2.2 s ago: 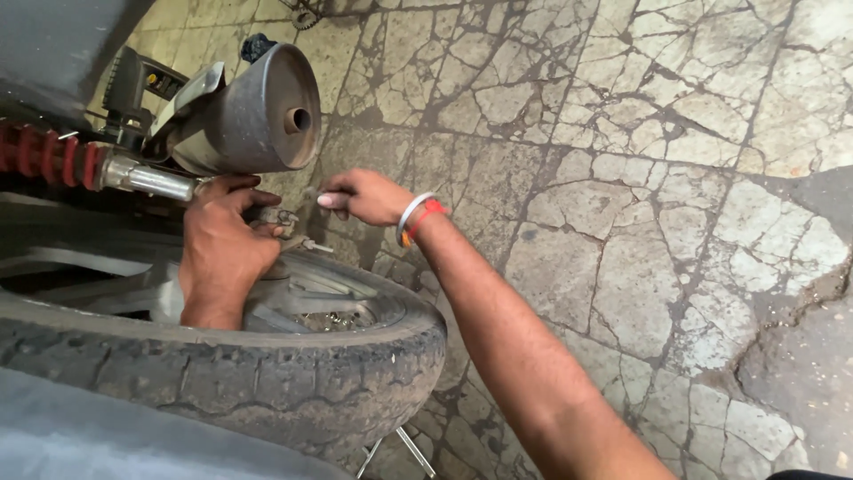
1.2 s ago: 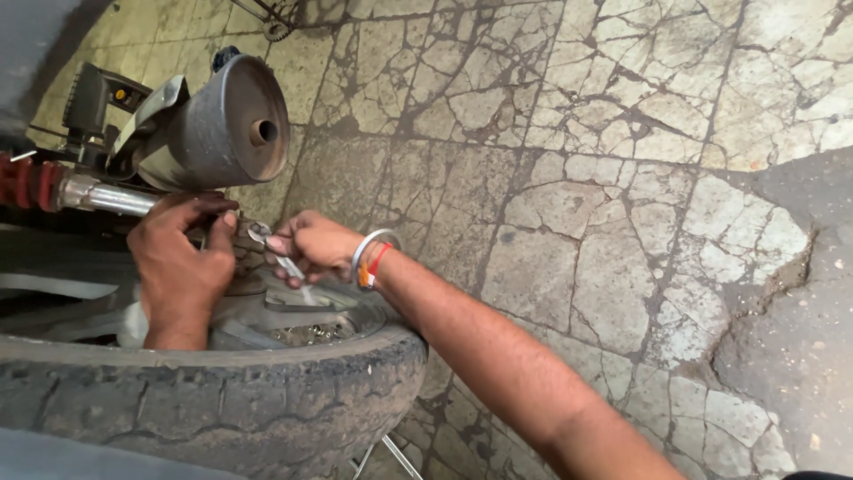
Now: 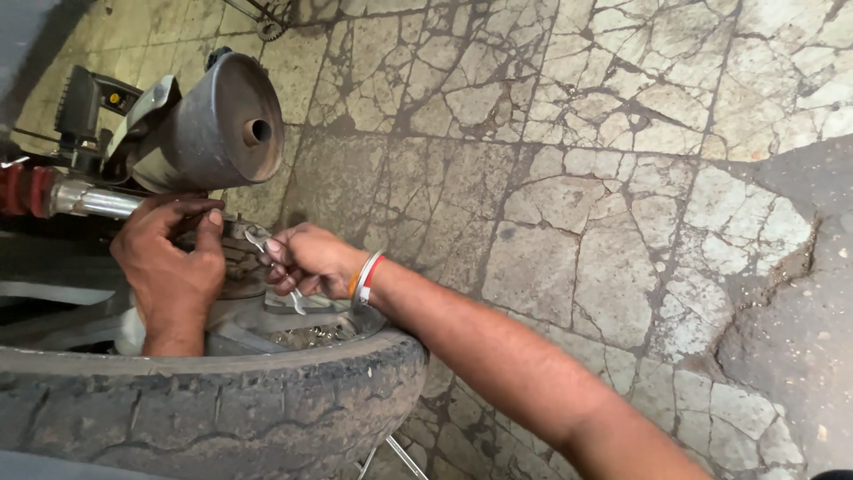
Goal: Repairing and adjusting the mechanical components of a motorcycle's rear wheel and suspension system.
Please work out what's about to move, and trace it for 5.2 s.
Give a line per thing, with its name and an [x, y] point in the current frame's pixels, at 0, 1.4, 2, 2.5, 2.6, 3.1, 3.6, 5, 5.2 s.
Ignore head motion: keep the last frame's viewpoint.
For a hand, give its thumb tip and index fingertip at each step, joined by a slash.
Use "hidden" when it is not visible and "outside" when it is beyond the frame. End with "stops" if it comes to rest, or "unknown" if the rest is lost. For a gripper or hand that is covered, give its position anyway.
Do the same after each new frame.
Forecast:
small open-end wrench: [277, 267] [304, 267] [413, 369] outside outside outside outside outside outside
left hand: [215, 216]/[210, 213] [184, 250]/[174, 236] outside [25, 433]/[86, 418] outside/[42, 433] outside outside outside outside
right hand: [265, 243]/[267, 261] [290, 251]/[289, 264] [477, 225]/[479, 219] [581, 409]/[580, 387] [558, 447]/[559, 430] outside outside outside outside

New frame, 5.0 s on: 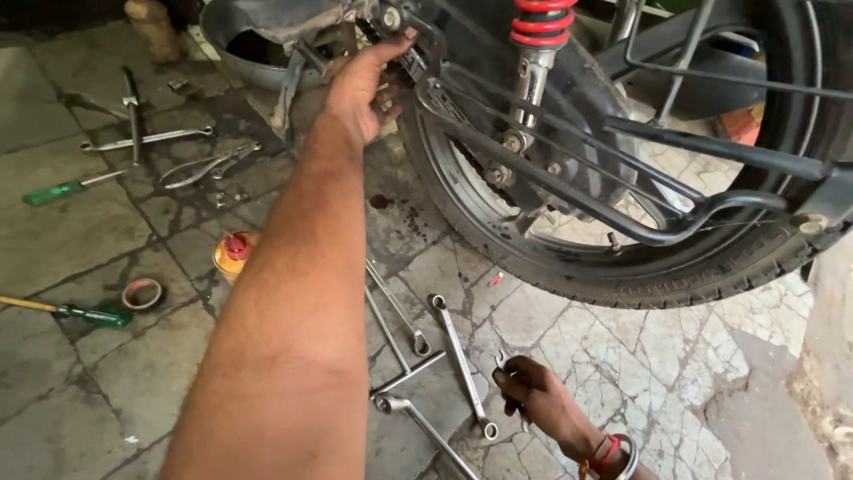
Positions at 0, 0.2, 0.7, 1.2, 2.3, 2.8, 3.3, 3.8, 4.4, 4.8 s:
long offset ring spanner: [435, 439] [435, 439] [435, 439] [435, 439] [435, 439] [429, 442] hidden hidden [521, 278] [510, 236]
left hand: [410, 38]/[403, 50] [411, 37]/[402, 51] [397, 47]/[386, 60] [406, 50]/[396, 61] [396, 61]/[395, 53] [391, 58]/[388, 68] [377, 44]/[395, 40] [393, 32]/[392, 36] [386, 25]/[373, 44] [385, 28]/[363, 50]
right hand: [497, 376]/[498, 383] [492, 373]/[494, 386] [488, 384]/[492, 394] [487, 390]/[492, 396] [501, 402]/[508, 379] [450, 467]/[454, 446] unknown

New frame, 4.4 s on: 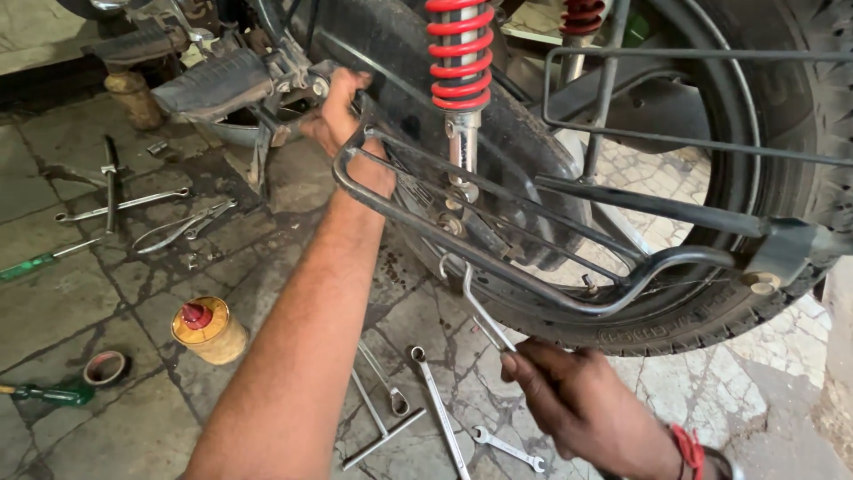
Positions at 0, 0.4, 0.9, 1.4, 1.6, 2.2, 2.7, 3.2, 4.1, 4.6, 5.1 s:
long offset ring spanner: [504, 341] [505, 286] [519, 295] [485, 293] [481, 272] [431, 284] [465, 276] [480, 277] [445, 321] [510, 283] [528, 312]
left hand: [350, 74]/[341, 92] [348, 77]/[330, 98] [351, 87]/[332, 100] [356, 86]/[338, 99] [357, 87]/[336, 102] [353, 91]/[342, 100] [350, 87]/[334, 99] [345, 88]/[332, 101] [340, 81]/[334, 96] [340, 70]/[327, 88] [331, 85]/[350, 89]
right hand: [508, 365]/[512, 381] [498, 320]/[511, 314] [492, 334]/[503, 315] [490, 339]/[501, 334] [491, 337]/[502, 334] [421, 313]/[418, 314] [484, 333]/[496, 338] [496, 327]/[511, 322] [439, 350]/[449, 359] [498, 313]/[519, 311] [547, 406]/[568, 382]

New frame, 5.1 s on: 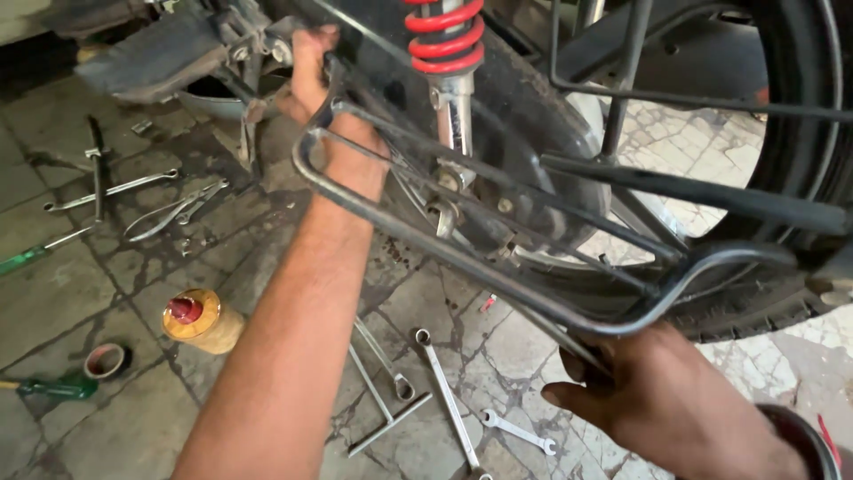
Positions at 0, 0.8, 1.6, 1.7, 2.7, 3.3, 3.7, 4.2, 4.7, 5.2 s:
long offset ring spanner: [528, 312] [450, 309] [482, 355] [491, 358] [517, 386] stops
medium double ring spanner: [452, 407] [452, 407] [452, 407] [452, 407] [452, 407] [452, 407] [452, 407] [452, 407] [463, 415] [506, 392]
motorcycle rear wheel: [582, 147] [582, 147] [582, 147] [582, 147] [632, 145] [575, 124] [592, 126] [574, 154] [603, 154] [603, 154]
left hand: [305, 32]/[331, 37] [310, 42]/[342, 38] [316, 21]/[337, 17] [314, 24]/[334, 20] [335, 27]/[350, 25] [348, 24]/[379, 33] [335, 21]/[365, 21] [308, 46]/[342, 36] [338, 62]/[372, 56] [427, 304]/[423, 325]
right hand: [559, 396]/[583, 369] [441, 350]/[450, 340] [495, 380]/[498, 363] [501, 382]/[505, 365] outside [604, 342]/[646, 297] [747, 254]/[836, 207] [631, 350]/[686, 352] [458, 416]/[470, 380] [535, 417]/[524, 407]

